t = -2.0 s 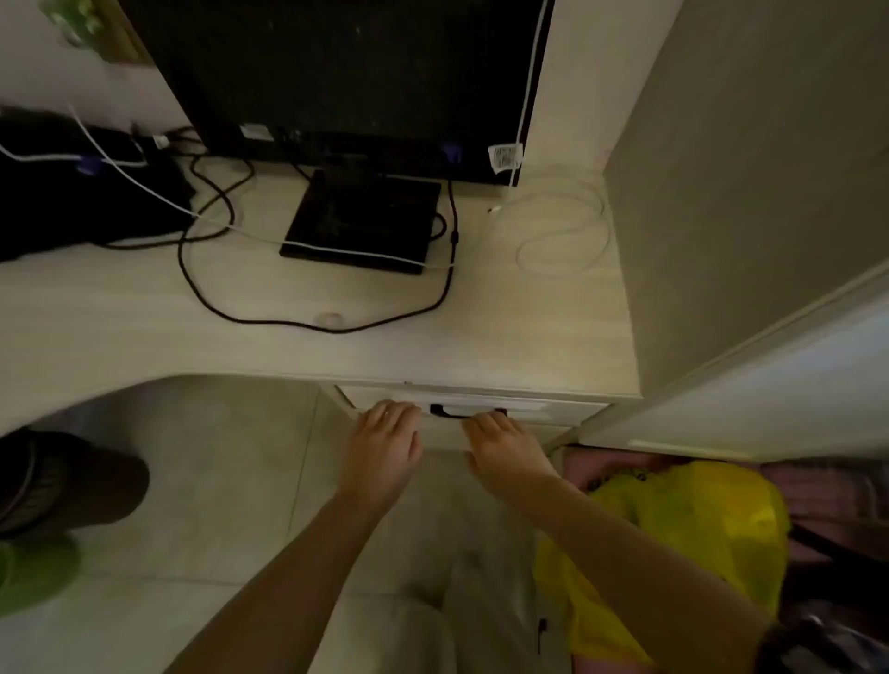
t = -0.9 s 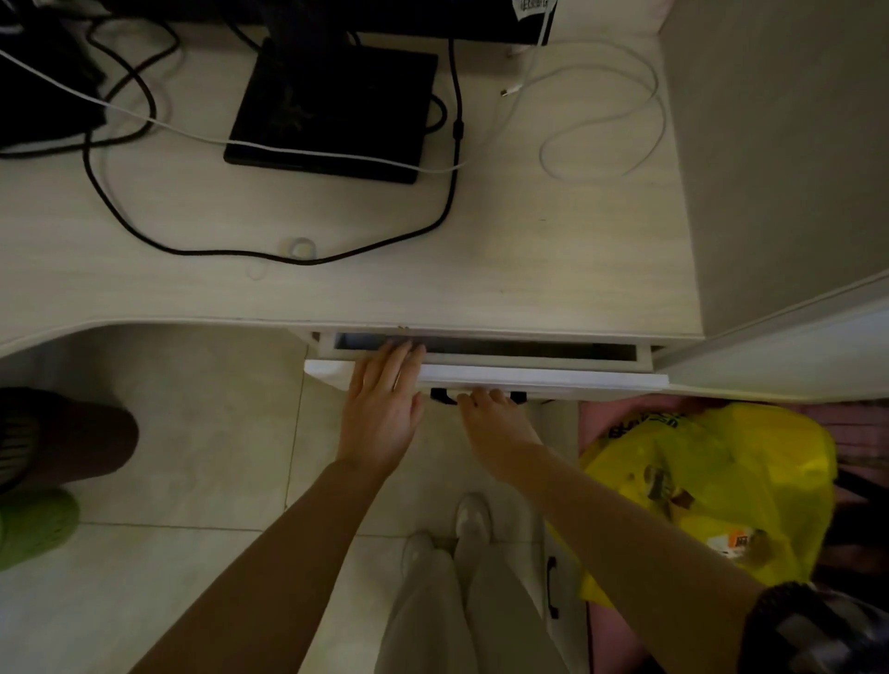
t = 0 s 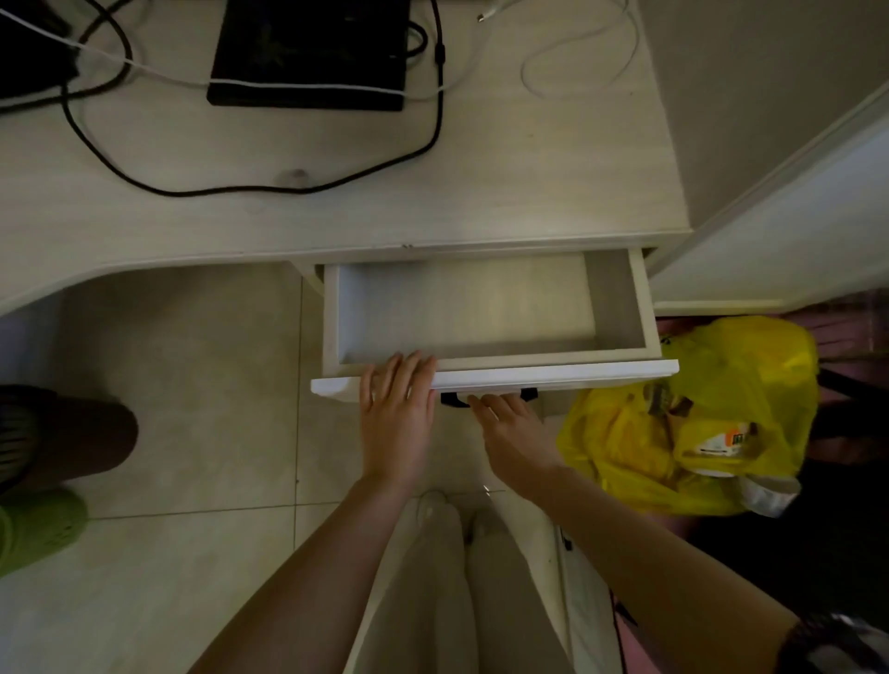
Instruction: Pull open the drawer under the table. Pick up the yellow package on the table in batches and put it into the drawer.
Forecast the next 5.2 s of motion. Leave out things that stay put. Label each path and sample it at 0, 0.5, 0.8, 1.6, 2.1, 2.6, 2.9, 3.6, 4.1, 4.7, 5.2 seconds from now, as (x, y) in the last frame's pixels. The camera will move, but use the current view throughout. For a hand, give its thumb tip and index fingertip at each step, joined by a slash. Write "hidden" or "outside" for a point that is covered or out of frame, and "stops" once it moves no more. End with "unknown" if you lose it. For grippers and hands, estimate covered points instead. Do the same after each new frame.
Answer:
white drawer with black handle: (489, 320) (482, 322) (482, 332) (491, 329) (532, 296) (532, 296) (532, 296) hidden hidden hidden hidden
left hand: (432, 390)/(426, 362) (435, 442)/(430, 412) (437, 473)/(432, 442) (402, 527)/(402, 491) (143, 650)/(160, 603) outside outside outside outside outside outside
right hand: (489, 428)/(472, 389) (502, 481)/(484, 445) (501, 512)/(486, 475) (513, 545)/(494, 503) (265, 596)/(259, 561) outside outside outside outside outside outside

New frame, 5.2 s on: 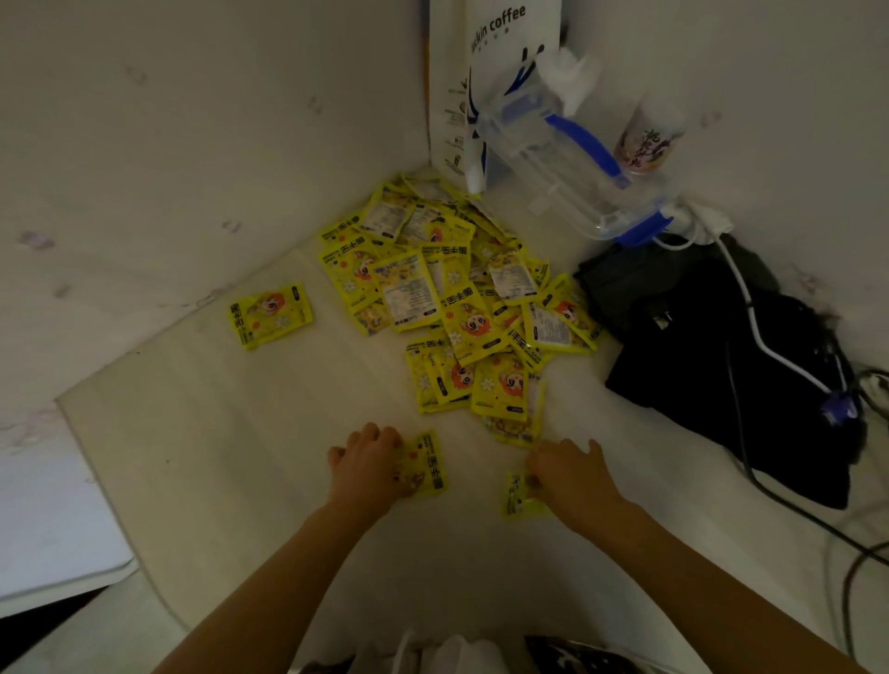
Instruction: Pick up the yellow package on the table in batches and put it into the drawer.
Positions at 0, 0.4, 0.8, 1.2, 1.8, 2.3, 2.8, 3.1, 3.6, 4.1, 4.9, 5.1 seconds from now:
bunch of yellow packets: (410, 467) (378, 462) (273, 318) (288, 319) (305, 362) (401, 342) (452, 328) (449, 328) (426, 339) (429, 379) (411, 512) (433, 559)
bunch of yellow packets: (529, 491) (502, 434) (517, 399) (513, 398) (517, 411) (566, 358) (543, 324) (542, 341) (541, 352) (552, 375) (528, 565) (554, 646)
left hand: (419, 473)/(400, 436) (389, 462)/(368, 438) (287, 335)/(266, 321) (295, 320)/(277, 295) (316, 354)/(298, 340) (423, 335)/(402, 327) (468, 323)/(460, 323) (463, 325)/(456, 323) (443, 336)/(433, 328) (440, 371)/(431, 365) (423, 511)/(424, 495) (447, 569)/(448, 548)
right hand: (535, 479)/(541, 483) (503, 421)/(498, 419) (518, 404)/(517, 409) (508, 396)/(510, 392) (511, 410)/(509, 403) (564, 362)/(568, 340) (548, 311)/(557, 310) (549, 337)/(557, 319) (549, 349)/(564, 329) (558, 377)/(559, 345) (525, 574)/(535, 550) (550, 667)/(569, 639)

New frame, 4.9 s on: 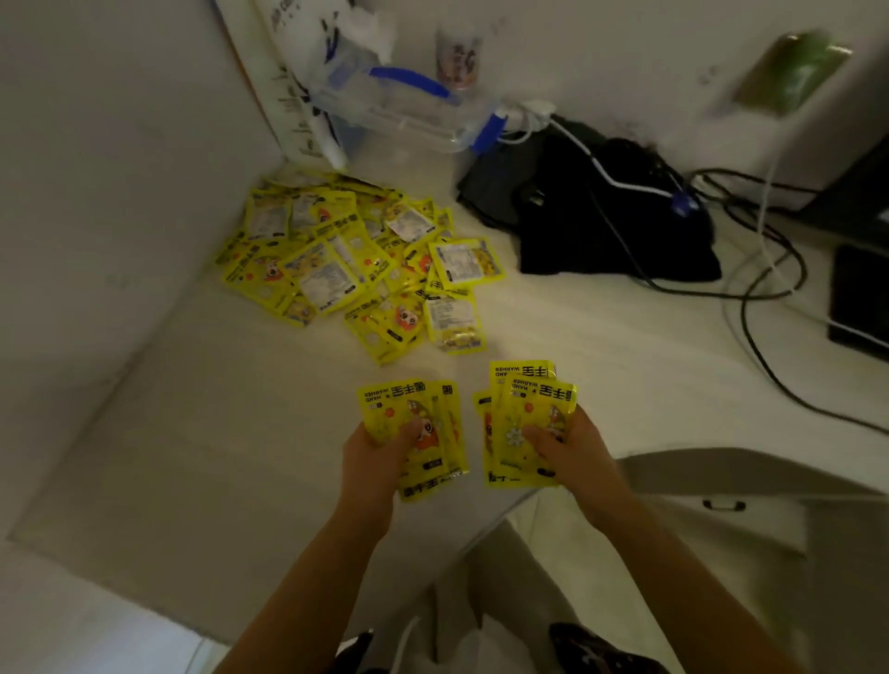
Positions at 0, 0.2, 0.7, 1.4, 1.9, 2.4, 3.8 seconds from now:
bunch of yellow packets: (414, 435) (455, 465) (639, 606) outside outside outside outside
bunch of yellow packets: (525, 424) (583, 479) outside outside outside outside outside
left hand: (422, 423)/(417, 413) (463, 455)/(457, 441) (628, 582)/(629, 563) outside outside outside outside
right hand: (524, 426)/(523, 404) (573, 477)/(578, 451) outside/(746, 645) outside outside outside outside

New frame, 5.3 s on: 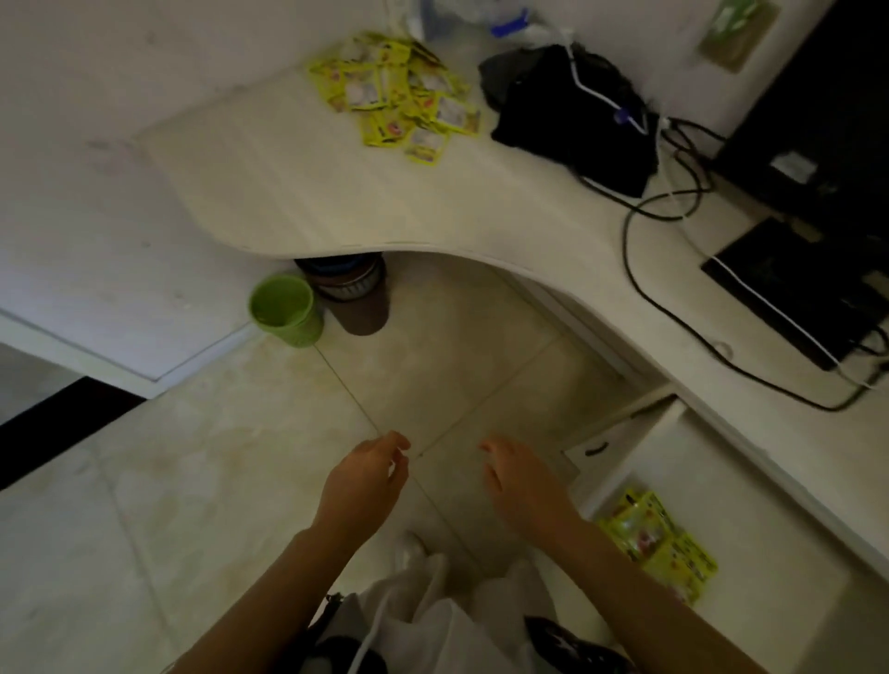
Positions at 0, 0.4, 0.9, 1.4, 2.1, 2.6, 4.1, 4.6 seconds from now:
bunch of yellow packets: (386, 128) (386, 128) (386, 128) (386, 128) (391, 122) (382, 124) (369, 139) (358, 83)
bunch of yellow packets: (453, 114) (453, 114) (453, 114) (453, 114) (452, 111) (452, 116) (423, 157) (461, 115)
left hand: (404, 452)/(409, 439) (339, 352)/(344, 346) (347, 234)/(350, 233) (356, 148)/(360, 149) (400, 118)/(395, 110) (379, 125)/(373, 114) (371, 133)/(359, 124) (364, 86)/(353, 78)
right hand: (487, 460)/(480, 438) (416, 330)/(414, 316) (410, 203)/(410, 199) (425, 132)/(430, 133) (445, 109)/(456, 101) (446, 110)/(458, 101) (408, 144)/(422, 153) (450, 103)/(457, 109)

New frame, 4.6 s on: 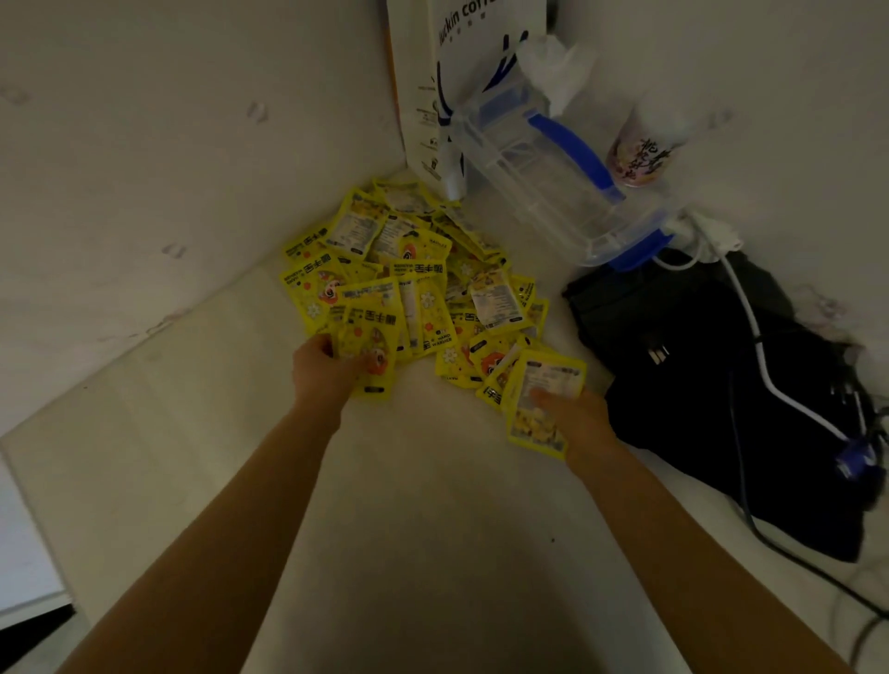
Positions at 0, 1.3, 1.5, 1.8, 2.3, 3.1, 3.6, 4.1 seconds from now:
bunch of yellow packets: (367, 347) (382, 345) (378, 403) (387, 474) (322, 599) outside outside outside
bunch of yellow packets: (545, 400) (516, 375) (525, 410) (521, 479) (460, 626) outside outside outside
left hand: (379, 357)/(358, 344) (398, 351)/(371, 337) (393, 403)/(372, 390) (400, 478)/(382, 460) (328, 613)/(321, 581) outside outside outside
right hand: (527, 390)/(536, 385) (513, 368)/(514, 348) (523, 404)/(528, 377) (517, 477)/(529, 440) (448, 631)/(474, 598) outside outside outside

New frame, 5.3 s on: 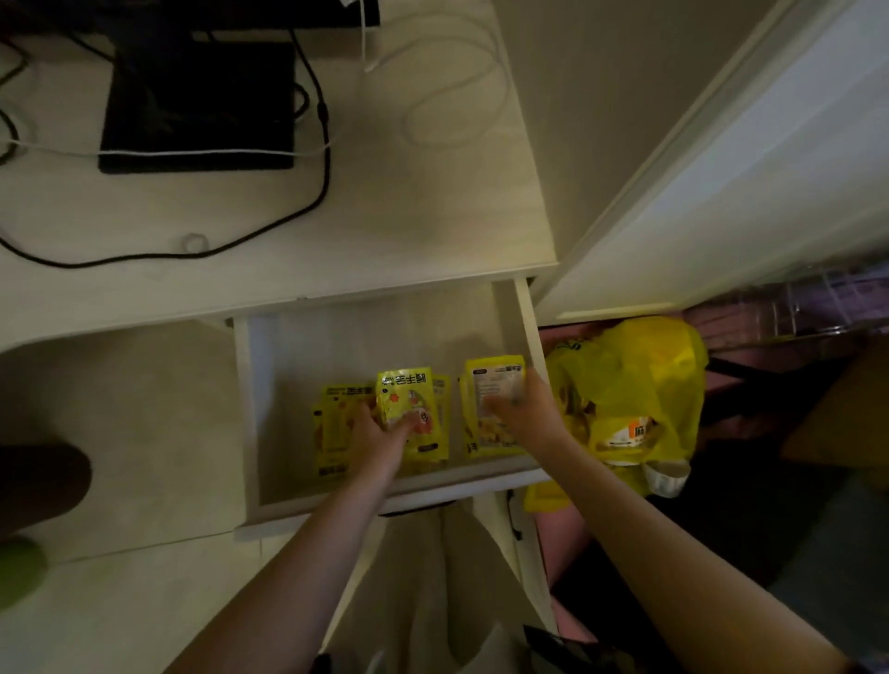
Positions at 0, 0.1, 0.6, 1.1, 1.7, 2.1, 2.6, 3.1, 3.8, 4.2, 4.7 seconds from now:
bunch of yellow packets: (413, 413) (416, 412) (430, 418) (444, 412) (444, 412) (444, 412) hidden hidden hidden hidden hidden
left hand: (423, 406)/(382, 403) (425, 409)/(390, 405) (434, 411)/(416, 408) (384, 430)/(378, 421) (257, 548)/(257, 524) outside outside outside outside outside outside
right hand: (482, 397)/(492, 379) (476, 398)/(484, 381) (484, 399)/(475, 397) (494, 417)/(495, 409) (358, 486)/(358, 460) (151, 613)/(156, 577) outside outside outside outside outside

